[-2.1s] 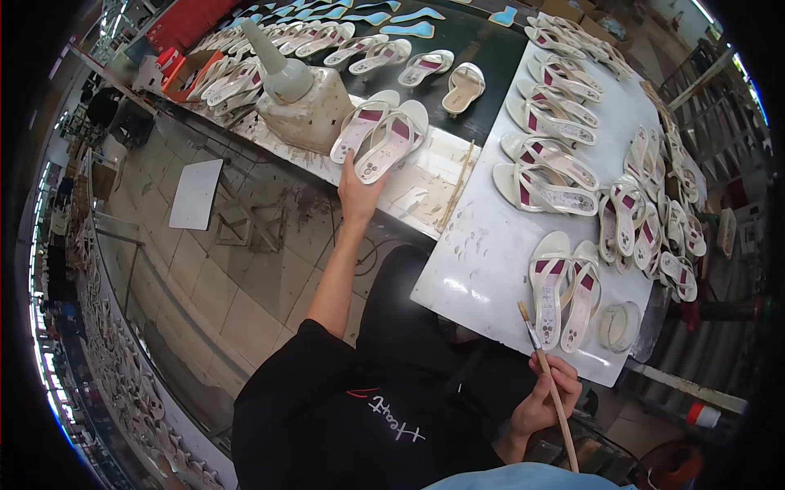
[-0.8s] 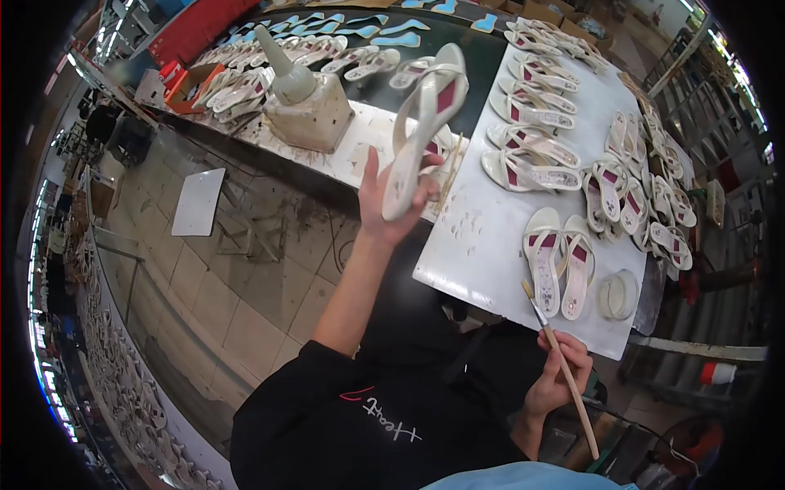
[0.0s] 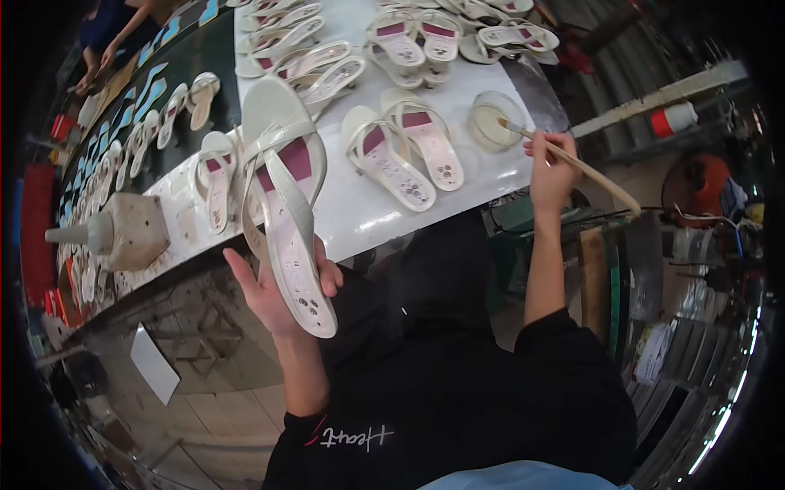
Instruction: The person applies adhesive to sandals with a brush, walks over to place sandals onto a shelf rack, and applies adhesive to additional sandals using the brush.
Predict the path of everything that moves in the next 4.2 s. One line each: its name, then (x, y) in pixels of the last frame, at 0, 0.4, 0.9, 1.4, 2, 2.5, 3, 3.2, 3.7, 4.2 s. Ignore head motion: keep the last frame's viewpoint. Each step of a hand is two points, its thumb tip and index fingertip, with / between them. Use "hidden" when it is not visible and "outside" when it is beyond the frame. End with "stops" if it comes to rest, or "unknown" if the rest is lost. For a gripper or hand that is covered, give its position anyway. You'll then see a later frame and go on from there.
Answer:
wooden-handled glue brush: (570, 159) (551, 127) (554, 135) (573, 146) (611, 130) (607, 119) (554, 137) (560, 134) (545, 127) (557, 123)
white cross-strap sandal with lilac insole: (288, 208) (295, 213) (299, 220) (297, 223) (292, 219) (292, 217) (293, 218) (294, 219) hidden hidden
left hand: (226, 258)/(307, 228) (236, 260)/(308, 216) (238, 261)/(303, 213) stops
right hand: (538, 134)/(542, 139) (522, 123)/(528, 129) (520, 128)/(526, 132) (544, 128)/(545, 131) (582, 104)/(583, 104) (575, 95)/(578, 98) (529, 126)/(532, 132) (533, 123)/(535, 130) (518, 125)/(526, 132) (528, 117)/(534, 125)

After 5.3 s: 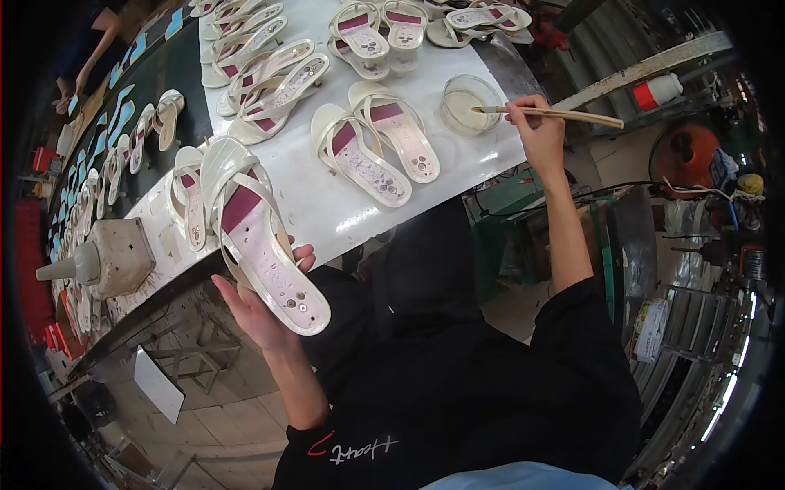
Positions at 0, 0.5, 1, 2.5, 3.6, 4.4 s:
wooden-handled glue brush: (548, 113) (543, 120) (544, 117) (541, 113) (371, 337) (370, 316)
white cross-strap sandal with lilac insole: (258, 235) (259, 236) (258, 236) (268, 255) (217, 259) (218, 267)
left hand: (211, 281)/(260, 230) (213, 279)/(264, 230) (212, 281)/(263, 232) (239, 266)/(272, 229) (185, 303)/(229, 239) (186, 304)/(223, 246)
right hand: (510, 108)/(515, 110) (511, 114)/(512, 118) (511, 110)/(512, 115) (517, 107)/(513, 108) (366, 354)/(379, 323) (377, 332)/(378, 291)

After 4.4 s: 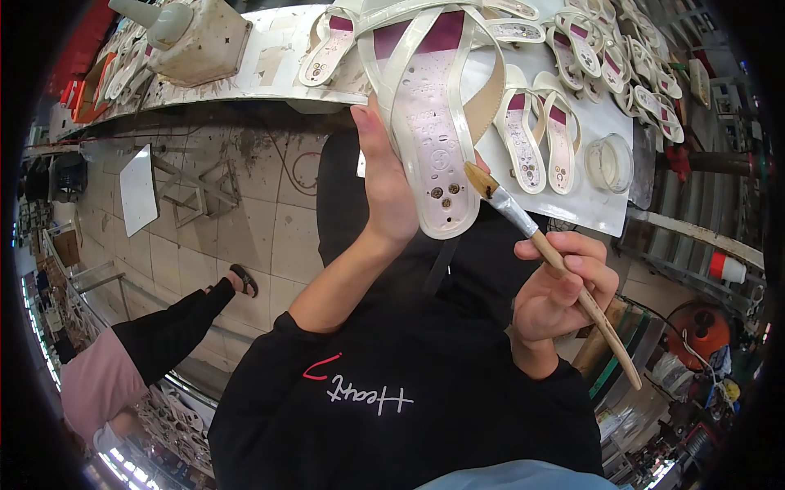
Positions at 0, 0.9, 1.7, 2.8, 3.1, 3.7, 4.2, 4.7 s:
wooden-handled glue brush: (562, 269) (507, 285) (501, 294) (514, 307) (532, 303) (558, 272) (561, 257) (563, 243)
white cross-strap sandal with lilac insole: (427, 104) (414, 103) (393, 99) (389, 108) (393, 113) (399, 119) (408, 120) (429, 126)
left hand: (350, 106)/(434, 92) (320, 124)/(438, 98) (322, 120)/(394, 82) (323, 125)/(383, 87) (326, 128)/(389, 92) (327, 138)/(396, 94) (331, 147)/(407, 97) (360, 154)/(418, 102)
right hand: (571, 288)/(579, 253) (479, 270)/(508, 261) (471, 270)/(499, 258) (465, 261)/(495, 257) (477, 251)/(500, 254) (488, 221)/(504, 240) (500, 213)/(513, 235) (523, 201)/(531, 224)

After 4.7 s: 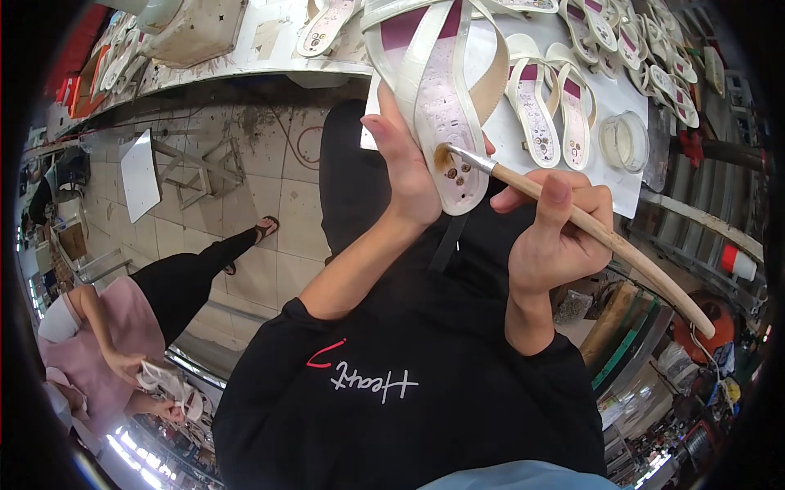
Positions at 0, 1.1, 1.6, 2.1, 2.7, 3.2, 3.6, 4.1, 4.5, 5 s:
wooden-handled glue brush: (586, 223) (580, 213) (569, 186) (595, 192) (593, 196) (634, 232) (635, 228) (637, 218) (639, 229) (639, 231)
white cross-strap sandal with lilac insole: (435, 88) (470, 113) (477, 125) (482, 124) (466, 99) (265, 3) stops
white thong sandal with pale pink insole: hidden (431, 70) (431, 70) (431, 70) (431, 70) (431, 70) (431, 70) (428, 75) (455, 65) (456, 64)
left hand: (357, 119)/(423, 64) (355, 115)/(465, 81) (371, 124)/(455, 85) (338, 140)/(500, 86) (370, 109)/(464, 86) (226, 1)/(271, 6) (230, 14)/(252, 22) (394, 97)/(408, 86) (487, 97)/(439, 63) (476, 94)/(443, 62)
right hand: (543, 174)/(551, 200) (537, 176)/(590, 178) (538, 153)/(568, 149) (561, 135)/(588, 143) (561, 157)/(596, 160) (630, 214)/(641, 218) (631, 208)/(639, 213) (637, 203)/(640, 203) (642, 216)/(644, 217) (641, 214)/(644, 216)

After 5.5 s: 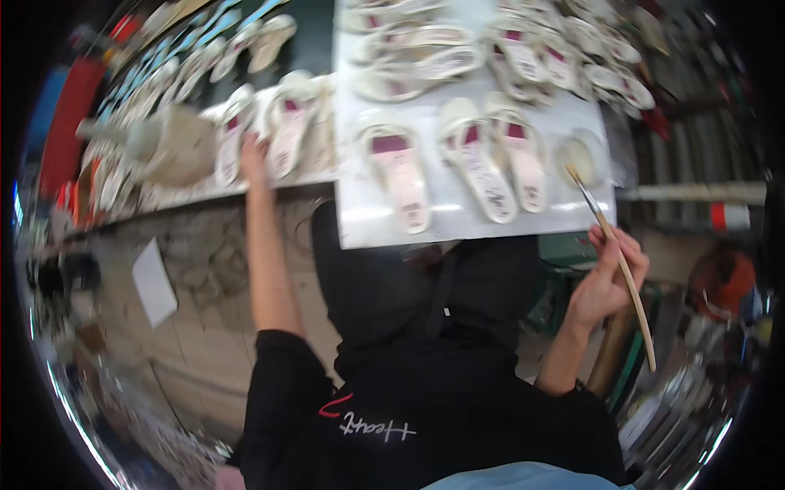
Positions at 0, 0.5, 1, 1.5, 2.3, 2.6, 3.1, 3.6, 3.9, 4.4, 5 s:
wooden-handled glue brush: (622, 263) (643, 175) (637, 178) (647, 197) (651, 223) (635, 263) (571, 331) (505, 369) (486, 358) (479, 350) (475, 351)
white thong sandal with speckled pink insole: (290, 122) (278, 118) (338, 143) (361, 160) (382, 162) (376, 159) (353, 150) (339, 145) (339, 149) (336, 150) (326, 150)
left hand: (248, 134)/(257, 131) (246, 129)/(292, 110) (292, 166)/(361, 131) (312, 186)/(387, 148) (321, 195)/(389, 153) (322, 210)/(384, 150) (293, 224)/(369, 145) (268, 239)/(339, 141) (263, 257)/(331, 144) (263, 259)/(330, 144) (251, 256)/(322, 145)
right hand: (616, 241)/(623, 240) (622, 161)/(627, 170) (609, 166)/(615, 176) (624, 176)/(626, 185) (650, 203)/(648, 202) (622, 246)/(617, 236) (536, 321)/(558, 306) (475, 356)/(512, 358) (457, 333)/(489, 341) (451, 322)/(480, 328) (448, 325)/(475, 325)

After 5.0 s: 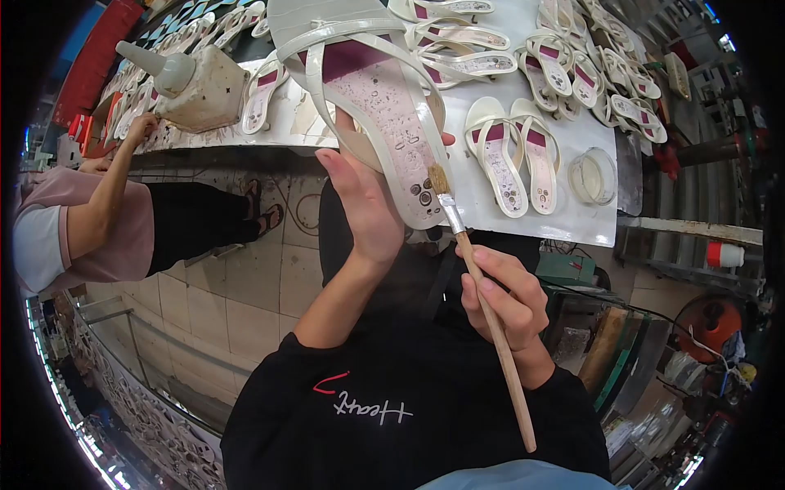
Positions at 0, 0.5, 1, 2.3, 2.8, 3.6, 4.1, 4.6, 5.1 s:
wooden-handled glue brush: (486, 304) (483, 310) (486, 316) (546, 278) (558, 271) (498, 247) (516, 239) (511, 240) (496, 250)
white thong sandal with speckled pink insole: (374, 100) (364, 101) (368, 107) (407, 129) (418, 142) (438, 160) (432, 162) (434, 160) (436, 156)
left hand: (296, 158)/(377, 89) (289, 160)/(363, 92) (301, 161)/(364, 96) (354, 183)/(402, 121) (355, 172)/(417, 129) (377, 206)/(432, 158) (376, 213)/(428, 149) (380, 212)/(435, 149) (386, 207)/(442, 160)
right hand: (462, 276)/(490, 275) (456, 278)/(482, 278) (453, 276)/(479, 274) (493, 236)/(515, 244) (540, 259)/(565, 247) (471, 223)/(496, 209) (486, 205)/(505, 195) (477, 203)/(498, 194) (462, 208)/(482, 199)

